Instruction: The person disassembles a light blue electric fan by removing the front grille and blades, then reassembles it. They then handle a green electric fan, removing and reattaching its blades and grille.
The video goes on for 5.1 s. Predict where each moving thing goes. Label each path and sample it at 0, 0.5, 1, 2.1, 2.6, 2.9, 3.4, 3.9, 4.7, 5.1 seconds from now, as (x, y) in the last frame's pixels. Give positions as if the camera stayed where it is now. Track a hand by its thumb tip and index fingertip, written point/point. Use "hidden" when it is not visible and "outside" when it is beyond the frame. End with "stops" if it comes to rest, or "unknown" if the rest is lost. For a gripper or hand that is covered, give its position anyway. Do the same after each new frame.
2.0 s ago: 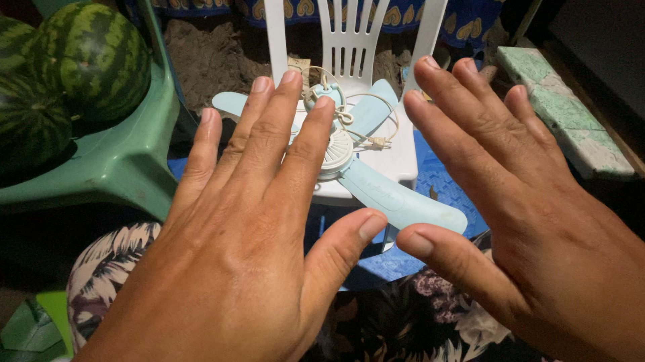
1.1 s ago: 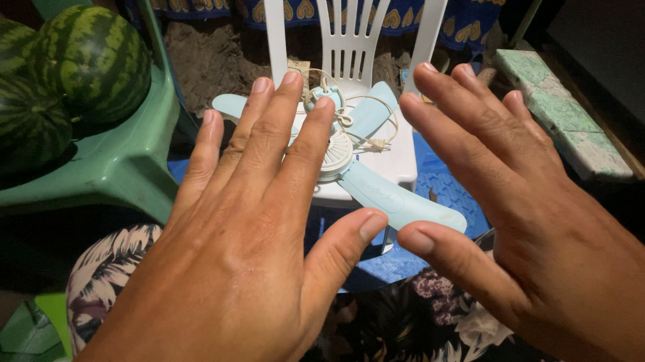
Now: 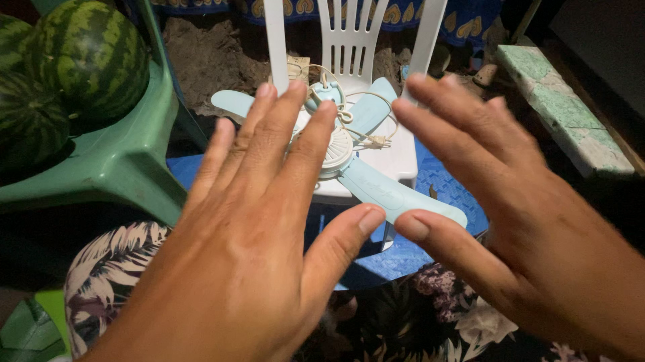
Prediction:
left hand: (368, 221)/(312, 117) (341, 208)/(347, 197) (342, 199)/(347, 189) (309, 184)/(308, 180) (302, 187)/(303, 184) (322, 192)/(320, 189) (357, 226)/(356, 233) (324, 186)/(321, 188) (312, 198)/(312, 205) (288, 192)/(293, 194)
right hand: (406, 225)/(404, 111) (373, 190)/(366, 185) (380, 179)/(376, 175) (378, 168)/(371, 167) (382, 185)/(377, 188) (376, 189)/(371, 188) (376, 189)/(373, 188) (376, 187)/(373, 183) (386, 188)/(382, 176) (379, 202)/(374, 175)

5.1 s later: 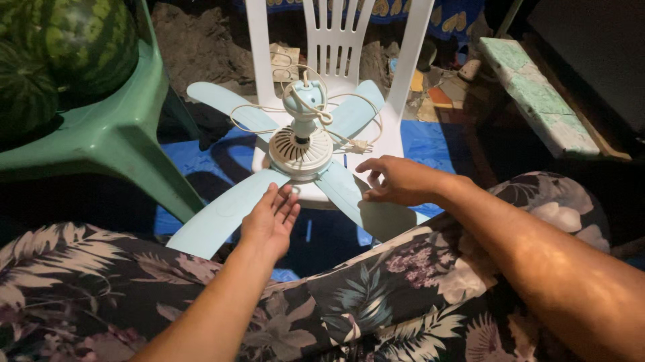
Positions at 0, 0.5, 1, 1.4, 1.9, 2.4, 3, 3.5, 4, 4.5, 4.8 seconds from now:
light blue electric fan: (301, 146) (301, 146) (310, 149) (302, 144) (304, 135) (322, 117) (321, 106) (325, 131) (323, 141) (318, 137) (316, 135)
light blue fan blade: (357, 110) (357, 110) (367, 116) (364, 118) (371, 103) (434, 58) (437, 110) (430, 146) (408, 172) (405, 166) (375, 158)
left hand: (274, 187)/(279, 188) (275, 183)/(287, 188) (270, 187)/(281, 185) (263, 172)/(274, 175) (259, 164)/(280, 164) (259, 143)/(283, 138) (263, 99)/(285, 122) (268, 118)/(280, 127) (270, 119)/(277, 128) (262, 117)/(270, 127) (261, 115)/(270, 124)
right hand: (367, 197)/(362, 169) (365, 203)/(356, 173) (364, 201)/(359, 174) (358, 201)/(354, 178) (361, 202)/(356, 178) (367, 198)/(358, 184) (357, 178)/(347, 154) (364, 164)/(363, 160) (416, 103)/(408, 96) (512, 55)/(481, 66) (418, 161)/(400, 170)

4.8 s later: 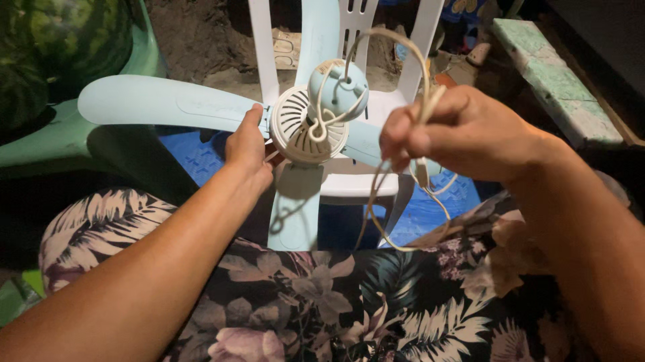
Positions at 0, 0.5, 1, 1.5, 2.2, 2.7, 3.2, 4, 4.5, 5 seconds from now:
light blue electric fan: (311, 122) (294, 113) (289, 116) (287, 114) (301, 116) (315, 103) (317, 98) (310, 105) (296, 85) (297, 89)
light blue fan blade: (373, 144) (369, 133) (398, 137) (396, 167) (387, 197) (386, 192) (381, 196) (360, 202) (371, 187) (370, 191)
left hand: (256, 105)/(267, 115) (236, 95)/(249, 105) (227, 96)/(254, 106) (243, 84)/(268, 95) (278, 112)/(284, 107) (296, 115)/(291, 95) (335, 143)/(297, 88) (336, 148)/(301, 92) (329, 128)/(291, 85) (329, 130)/(281, 71)
right hand: (415, 141)/(397, 152) (387, 137)/(373, 145) (359, 184)/(357, 199) (332, 128)/(339, 127) (337, 145)/(343, 152) (348, 134)/(347, 141) (346, 136)/(348, 142) (337, 149)/(336, 157) (334, 139)/(332, 139) (330, 132)/(335, 135)

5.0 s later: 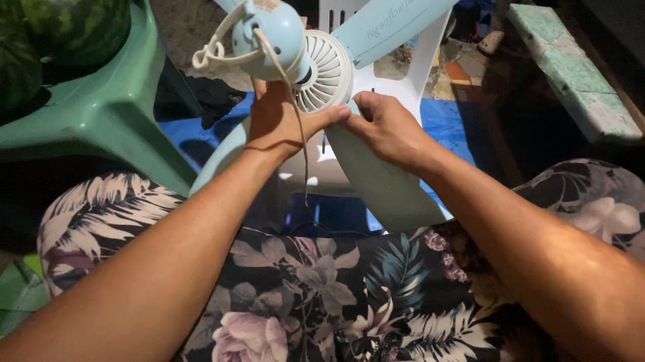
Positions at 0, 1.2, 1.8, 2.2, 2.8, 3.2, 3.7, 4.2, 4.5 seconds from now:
light blue electric fan: (310, 70) (307, 72) (312, 75) (309, 75) (300, 64) (302, 79) (307, 89) (288, 76) (294, 82)
light blue fan blade: (383, 179) (382, 183) (383, 182) (378, 184) (382, 180) (373, 188) (374, 205) (379, 203) (379, 193)
left hand: (342, 115)/(294, 51) (340, 112)/(296, 56) (345, 117)/(295, 57) (343, 112)/(293, 57) (338, 100)/(287, 45) (337, 119)/(287, 70) (333, 119)/(285, 71) (323, 116)/(274, 70) (327, 117)/(275, 63)
right hand: (344, 116)/(348, 120) (336, 125)/(337, 125) (334, 124)/(346, 123) (331, 125)/(333, 124) (326, 117)/(331, 115) (329, 135)/(328, 137) (325, 149)/(321, 146) (336, 148)/(341, 154) (336, 133)/(336, 139)

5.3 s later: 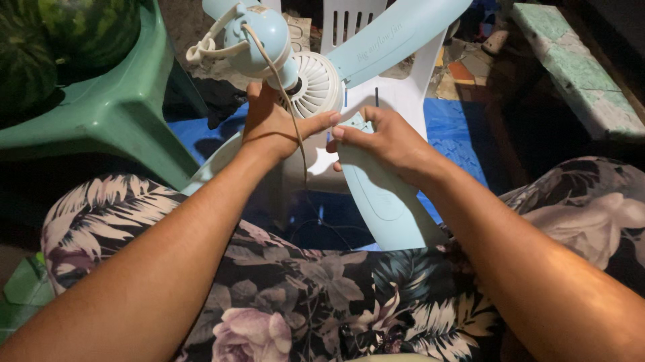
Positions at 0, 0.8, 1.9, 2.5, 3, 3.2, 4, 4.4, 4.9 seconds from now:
light blue electric fan: (302, 85) (302, 83) (305, 89) (310, 91) (318, 107) (318, 113) (332, 83) (316, 86) (316, 88)
light blue fan blade: (384, 189) (393, 180) (388, 156) (386, 162) stops
left hand: (334, 122)/(287, 70) (334, 121)/(283, 69) (338, 127)/(289, 66) (340, 136)/(297, 75) (335, 161)/(321, 99) (332, 165)/(324, 103) (312, 95)/(286, 92) (307, 85)/(313, 91) (305, 84)/(308, 93)
right hand: (337, 129)/(338, 134) (372, 98)/(353, 113) (379, 116)/(382, 93) (362, 130)/(363, 130) (343, 101)/(354, 72) (334, 111)/(353, 94) (351, 84)/(357, 111) (344, 94)/(341, 118) (343, 106)/(349, 122)

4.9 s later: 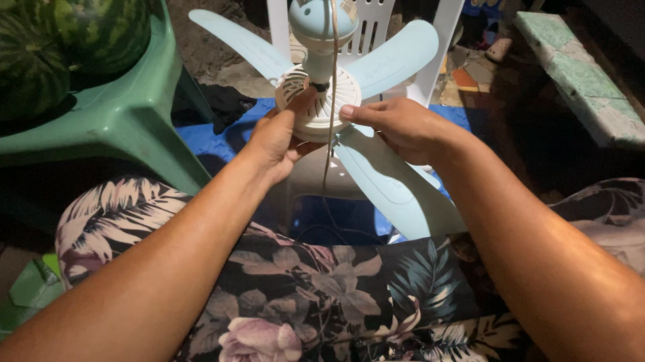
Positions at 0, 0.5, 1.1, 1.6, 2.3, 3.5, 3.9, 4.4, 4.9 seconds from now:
light blue electric fan: (319, 95) (319, 86) (319, 78) (320, 79) (320, 79) (290, 78) stops
left hand: (308, 90)/(310, 99) (311, 92)/(313, 79) (317, 92)/(312, 68) (317, 90)/(312, 69) (314, 89)/(312, 71) (281, 81)/(290, 76) (289, 79)/(300, 81) (283, 74)/(292, 74) (283, 70)/(298, 73)
right hand: (345, 112)/(352, 128) (349, 108)/(345, 113) (348, 111)/(347, 100) (348, 111)/(347, 106) (348, 109)/(346, 116) (316, 124)/(326, 130) (315, 121)/(325, 131) (311, 119)/(314, 123) (309, 114)/(310, 118)

